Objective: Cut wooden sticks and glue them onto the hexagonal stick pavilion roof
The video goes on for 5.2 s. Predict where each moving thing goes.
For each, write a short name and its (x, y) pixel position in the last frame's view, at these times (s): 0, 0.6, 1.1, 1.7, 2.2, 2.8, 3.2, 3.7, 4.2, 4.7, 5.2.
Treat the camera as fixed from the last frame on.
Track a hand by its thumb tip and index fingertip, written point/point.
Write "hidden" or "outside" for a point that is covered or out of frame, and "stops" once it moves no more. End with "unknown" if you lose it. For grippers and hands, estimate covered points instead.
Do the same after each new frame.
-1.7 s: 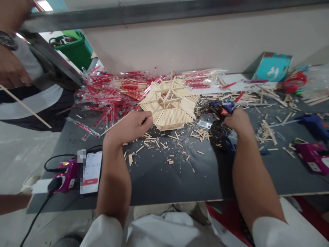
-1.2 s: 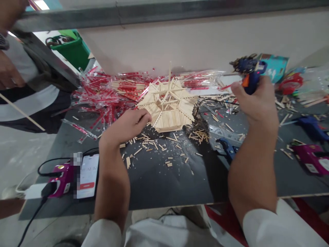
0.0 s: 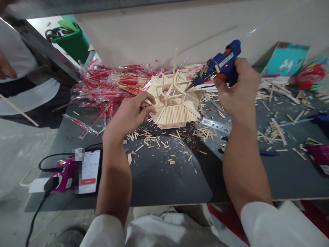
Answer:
blue hot glue gun with orange trigger: (221, 64) (220, 67) (217, 68) (219, 68) (240, 78) (244, 121) stops
short wooden stick: (149, 102) (149, 102) (150, 102) (151, 102) hidden hidden hidden (179, 100) (176, 98) stops
left hand: (153, 108)/(156, 105) (153, 108)/(157, 104) (153, 108)/(156, 104) (154, 108)/(157, 102) (158, 116)/(159, 116) (171, 126)/(171, 126) (189, 114)/(184, 113) (175, 102)/(176, 102) (150, 93)/(150, 93) (165, 107)/(165, 105) (166, 107)/(164, 105)
right hand: (216, 82)/(220, 71) (216, 83)/(219, 71) (215, 83)/(218, 73) (215, 84)/(219, 73) (224, 97)/(238, 92) (220, 102)/(222, 101) (187, 109)/(183, 109) (185, 96)/(187, 104) (195, 84)/(198, 89) (189, 89)/(190, 91) (187, 90)/(188, 90)

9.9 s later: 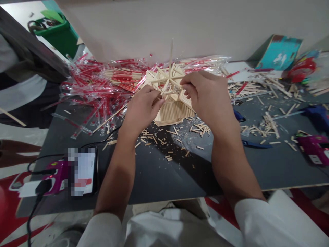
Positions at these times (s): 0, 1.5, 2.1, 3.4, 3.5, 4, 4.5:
left hand: (163, 101)/(159, 104) (164, 101)/(159, 104) (163, 101)/(160, 104) (162, 101)/(159, 100) (154, 101)/(152, 99) (150, 104)/(142, 105) (155, 104)/(146, 94)
right hand: (183, 85)/(179, 89) (185, 115)/(179, 88) (188, 116)/(186, 100) (204, 85)/(203, 68) (202, 85)/(198, 79) (201, 83)/(202, 84) (195, 91)/(203, 89)

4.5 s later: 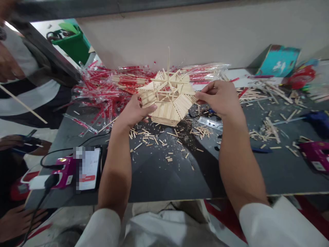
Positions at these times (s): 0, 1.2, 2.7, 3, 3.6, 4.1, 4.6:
left hand: (157, 106)/(150, 97) (155, 106)/(150, 95) (150, 97)/(144, 92) (148, 98)/(141, 92) (149, 114)/(148, 115) (174, 145)/(170, 149) (176, 143)/(175, 150)
right hand: (194, 95)/(202, 94) (194, 95)/(198, 87) (190, 97)/(197, 97) (196, 96)/(201, 94) (176, 153)/(173, 153) (176, 149)/(176, 149) (181, 142)/(179, 142)

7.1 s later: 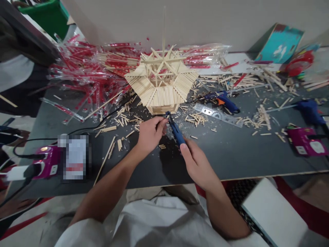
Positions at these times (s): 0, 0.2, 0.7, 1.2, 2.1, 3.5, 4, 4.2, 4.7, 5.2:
blue-handled cutter: (177, 132) (176, 132) (177, 131) (178, 131) (176, 130) (178, 129) (178, 129) (178, 130) (185, 129) (225, 129)
small wooden stick piece: (167, 117) (166, 117) (168, 117) (169, 116) (169, 116) (171, 115) (171, 115) (171, 116) (173, 119) (173, 126)
right hand: (182, 145)/(176, 138) (181, 146)/(175, 137) (181, 145)/(176, 135) (181, 145)/(176, 135) (181, 142)/(177, 135) (181, 143)/(179, 135) (180, 142)/(178, 135) (179, 143)/(179, 136) (186, 142)/(186, 137) (220, 138)/(235, 132)

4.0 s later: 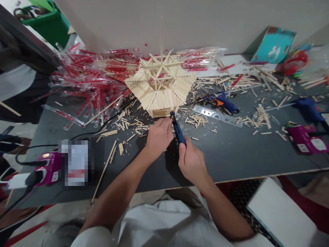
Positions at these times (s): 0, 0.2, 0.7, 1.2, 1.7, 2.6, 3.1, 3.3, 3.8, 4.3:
blue-handled cutter: (178, 131) (178, 132) (185, 131) (225, 130) (221, 131) (222, 128) stops
small wooden stick piece: (171, 117) (172, 118) (174, 121) (173, 128) (170, 123) (168, 124) (169, 124) (167, 125) (169, 123) (170, 124)
left hand: (171, 120)/(172, 125) (171, 121)/(172, 125) (172, 123)/(172, 129) (171, 123)/(173, 128) (166, 124)/(169, 128) (162, 126)/(166, 128) (162, 127)/(166, 129) (163, 127)/(167, 129) (169, 127)/(169, 124) (167, 128)/(169, 125)
right hand: (181, 144)/(179, 137) (180, 145)/(180, 138) (187, 144)/(187, 139) (221, 139)/(236, 132) (211, 135)/(220, 126) (171, 124)/(169, 125) (173, 124)/(171, 125) (170, 127)/(168, 125) (173, 125)/(169, 125) (172, 126)/(168, 126)

